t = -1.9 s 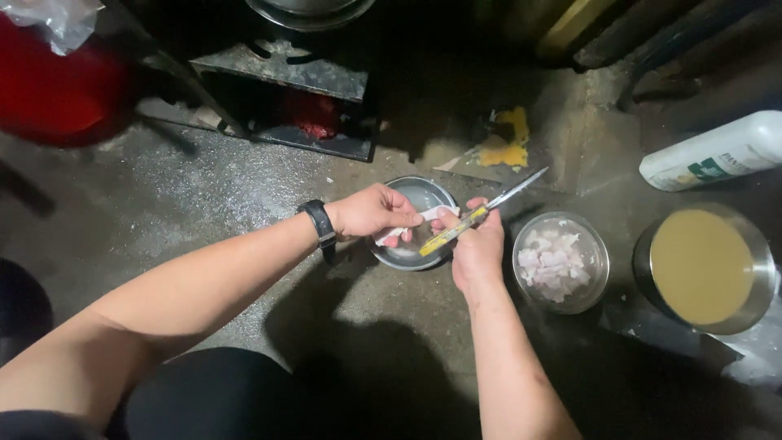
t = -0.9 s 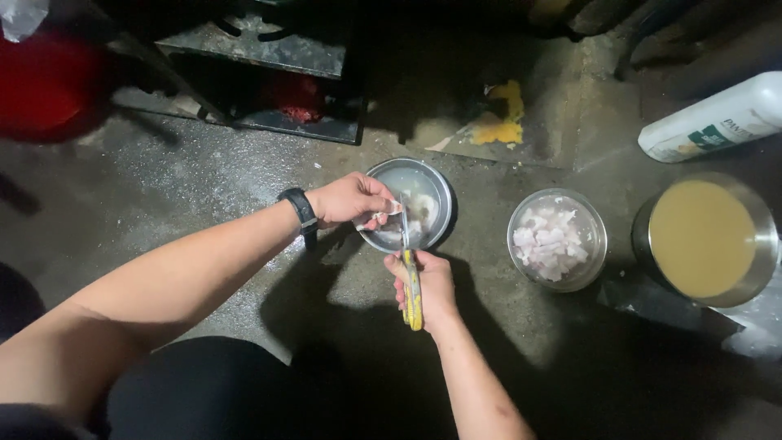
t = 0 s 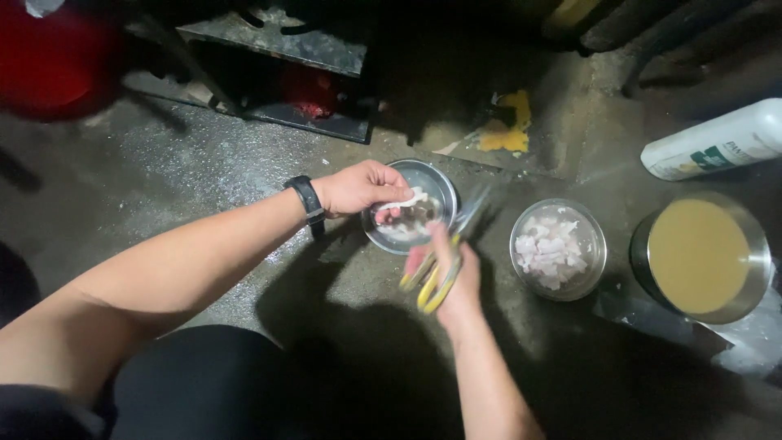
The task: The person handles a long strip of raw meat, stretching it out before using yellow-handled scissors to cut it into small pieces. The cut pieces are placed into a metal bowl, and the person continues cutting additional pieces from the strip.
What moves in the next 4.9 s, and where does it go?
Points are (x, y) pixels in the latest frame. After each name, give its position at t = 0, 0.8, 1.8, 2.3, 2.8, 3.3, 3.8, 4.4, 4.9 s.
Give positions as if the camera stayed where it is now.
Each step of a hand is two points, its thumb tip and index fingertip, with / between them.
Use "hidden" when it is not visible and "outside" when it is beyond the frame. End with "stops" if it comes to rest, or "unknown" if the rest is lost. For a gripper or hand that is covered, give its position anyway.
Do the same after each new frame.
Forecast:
yellow-handled scissors: (452, 247) (414, 267) (467, 224) (414, 260) (449, 216) (465, 230) (414, 262) (466, 214) (423, 273)
long strip of raw meat: (406, 200) (394, 218) (416, 202) (403, 210) (399, 218) (408, 203) (397, 212) (405, 220) (406, 206)
left hand: (412, 197)/(409, 203) (396, 216)/(395, 220) (415, 199)/(409, 208) (403, 209)/(402, 215) (427, 208)/(428, 206) (419, 197)/(414, 205) (406, 211)/(399, 218) (426, 204)/(426, 215) (413, 202)/(405, 213)
right hand: (439, 224)/(432, 231) (390, 255)/(392, 265) (435, 205)/(448, 209) (390, 248)/(394, 261) (401, 215)/(433, 202) (437, 209)/(444, 213) (386, 253)/(393, 257) (414, 207)/(452, 199) (405, 253)/(403, 254)

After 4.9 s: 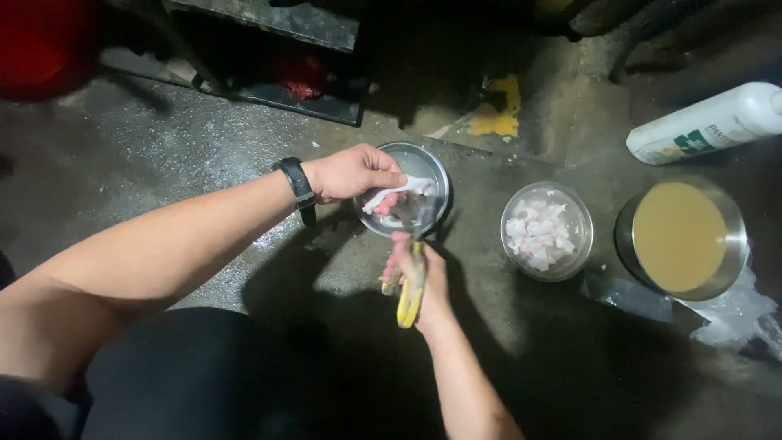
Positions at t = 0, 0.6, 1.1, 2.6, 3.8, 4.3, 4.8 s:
yellow-handled scissors: (417, 254) (428, 228) (462, 207) (465, 270) outside outside outside
long strip of raw meat: (400, 187) (385, 208) (408, 195) (418, 199) (530, 85) (607, 39) (567, 141)
left hand: (406, 183)/(398, 194) (404, 202)/(403, 205) (406, 195)/(400, 204) (426, 197)/(422, 192) (395, 184)/(403, 182) (426, 177)/(421, 199) (407, 177)/(404, 178)
right hand: (399, 233)/(396, 235) (384, 217)/(407, 214) (423, 192)/(447, 192) (441, 249)/(446, 265) outside unknown

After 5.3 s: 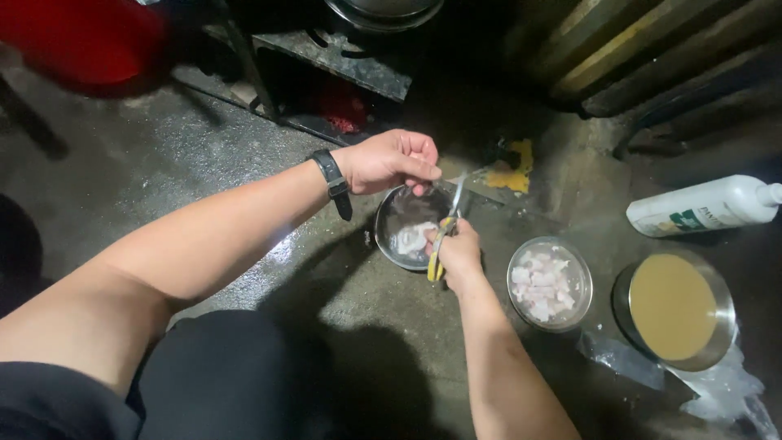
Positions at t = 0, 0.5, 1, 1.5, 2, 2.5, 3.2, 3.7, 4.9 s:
yellow-handled scissors: (448, 225) (467, 219) (472, 203) (496, 242) (488, 238) (495, 215) (431, 265) (426, 274) (550, 230)
long strip of raw meat: (417, 236) (421, 234) (429, 228) (417, 217) (442, 223) (435, 223) (428, 220) (415, 227) (465, 220)
left hand: (440, 177)/(437, 169) (454, 187)/(457, 174) (417, 245)/(421, 239) (430, 258)/(421, 256) (444, 220)/(439, 226) (440, 227)/(437, 232) (430, 219)/(422, 229) (420, 229)/(415, 237) (460, 209)/(469, 206)
right hand: (428, 233)/(442, 224) (449, 189)/(450, 192) (441, 207)/(462, 203) (468, 240)/(487, 236) (446, 236)/(471, 228) (465, 213)/(487, 210) (418, 257)/(409, 254) (408, 262)/(405, 269) (489, 211)/(530, 211)

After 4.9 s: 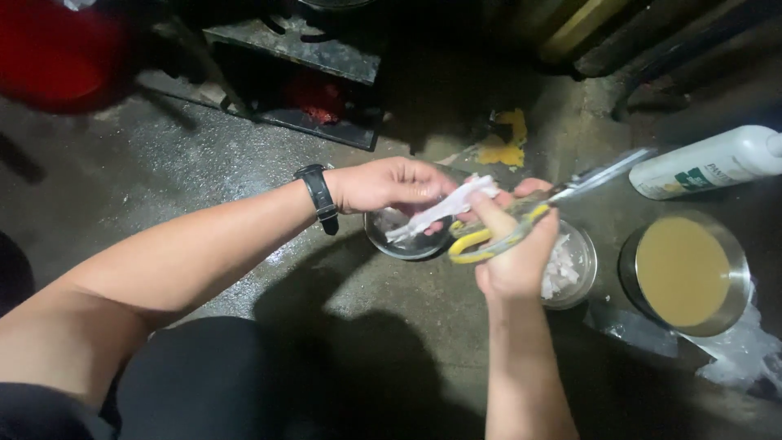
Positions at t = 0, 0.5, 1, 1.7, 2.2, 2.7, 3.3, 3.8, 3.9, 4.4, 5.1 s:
yellow-handled scissors: (540, 208) (478, 244) (423, 268) (418, 269) (494, 217) (413, 278) (426, 271) (484, 226) (475, 236) (415, 274) (475, 225)
long strip of raw meat: (448, 205) (429, 212) (417, 217) (403, 236) (429, 214) (417, 213) (402, 231) (435, 213) (430, 212) (406, 225) (420, 222)
left hand: (441, 194)/(452, 190) (433, 202)/(424, 212) (416, 216)/(407, 223) (404, 233)/(405, 238) (426, 213)/(424, 224) (417, 212)/(413, 221) (411, 230)/(410, 232) (424, 214)/(415, 224) (424, 213)/(415, 223) (408, 222)/(399, 229) (426, 211)/(436, 213)
right hand: (473, 193)/(518, 188) (462, 224)/(458, 222) (412, 255)/(400, 254) (397, 256)/(400, 266) (440, 212)/(477, 205) (401, 262)/(393, 258) (396, 255)/(414, 249) (437, 213)/(470, 209) (443, 217)/(458, 217) (393, 260)/(393, 269) (422, 215)/(460, 208)

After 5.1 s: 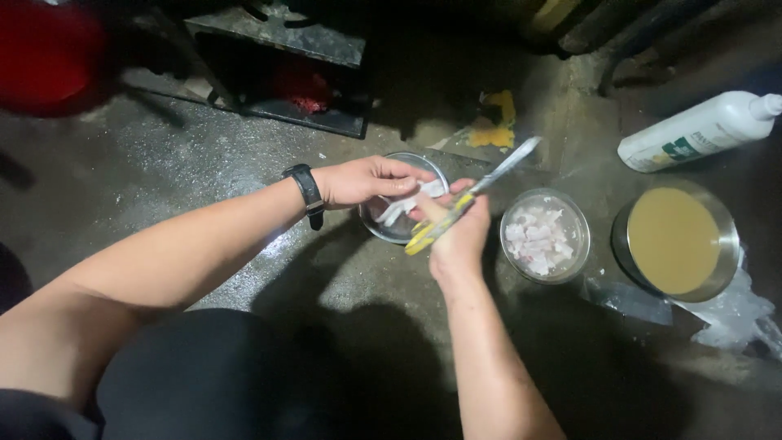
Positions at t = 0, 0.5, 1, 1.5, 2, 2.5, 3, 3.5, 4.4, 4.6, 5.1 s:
yellow-handled scissors: (467, 199) (413, 258) (408, 258) (467, 203) (413, 260) (409, 256) (473, 197) (409, 262) (467, 199) (471, 204) (411, 245)
long strip of raw meat: (413, 200) (410, 190) (400, 208) (412, 202) (406, 189) (397, 207) (425, 194) (412, 195) (411, 202) (413, 200) (402, 201)
left hand: (418, 188)/(428, 191) (408, 188)/(400, 198) (400, 207)/(396, 214) (415, 193)/(422, 197) (407, 192)/(401, 201) (399, 207)/(399, 215) (419, 194)/(423, 202) (409, 195)/(405, 204) (418, 191)/(422, 195) (414, 196)/(404, 207) (407, 199)/(398, 206)
right hand: (414, 193)/(452, 184) (398, 240)/(392, 245) (386, 246)/(389, 256) (416, 194)/(454, 186) (398, 242)/(390, 246) (383, 250)/(387, 252) (422, 189)/(459, 186) (396, 244)/(387, 247) (419, 191)/(454, 186) (432, 190)/(455, 190) (395, 237)/(391, 237)

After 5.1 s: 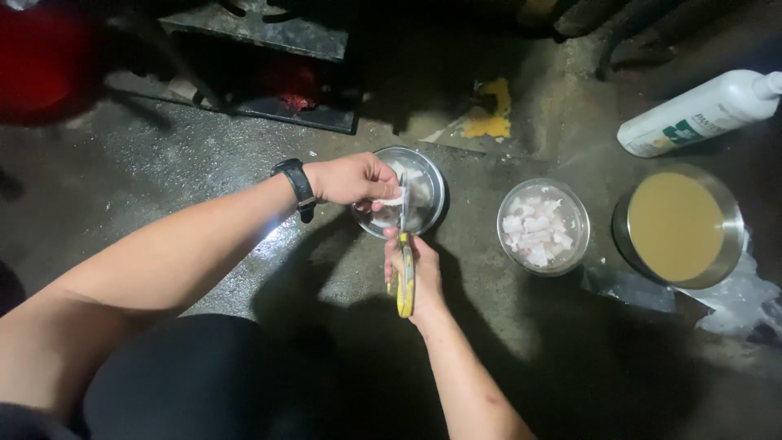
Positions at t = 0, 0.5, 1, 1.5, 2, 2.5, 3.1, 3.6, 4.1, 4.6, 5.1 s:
yellow-handled scissors: (404, 243) (422, 235) (469, 201) (406, 245) (413, 248) (470, 196) (403, 245) (404, 252) (453, 199) (410, 260) (403, 254)
long strip of raw meat: (393, 199) (383, 209) (414, 195) (397, 198) (393, 205) (411, 195) (393, 201) (389, 202) (399, 206) (398, 190) (391, 203)
left hand: (399, 196)/(390, 204) (400, 207)/(398, 210) (406, 193)/(403, 202) (397, 196)/(388, 204) (396, 204)/(394, 208) (407, 197)/(401, 209) (397, 197)/(390, 205) (392, 199)/(390, 205) (414, 193)/(425, 192) (404, 188)/(395, 197) (397, 202)/(395, 209)
right hand: (387, 236)/(384, 236) (383, 225)/(408, 217) (429, 187)/(453, 185) (389, 239)/(384, 238) (386, 235)/(398, 232) (418, 183)/(454, 182) (386, 234)/(384, 245) (379, 244)/(385, 250) (403, 188)/(442, 184) (394, 241)/(392, 245) (378, 245)/(382, 251)

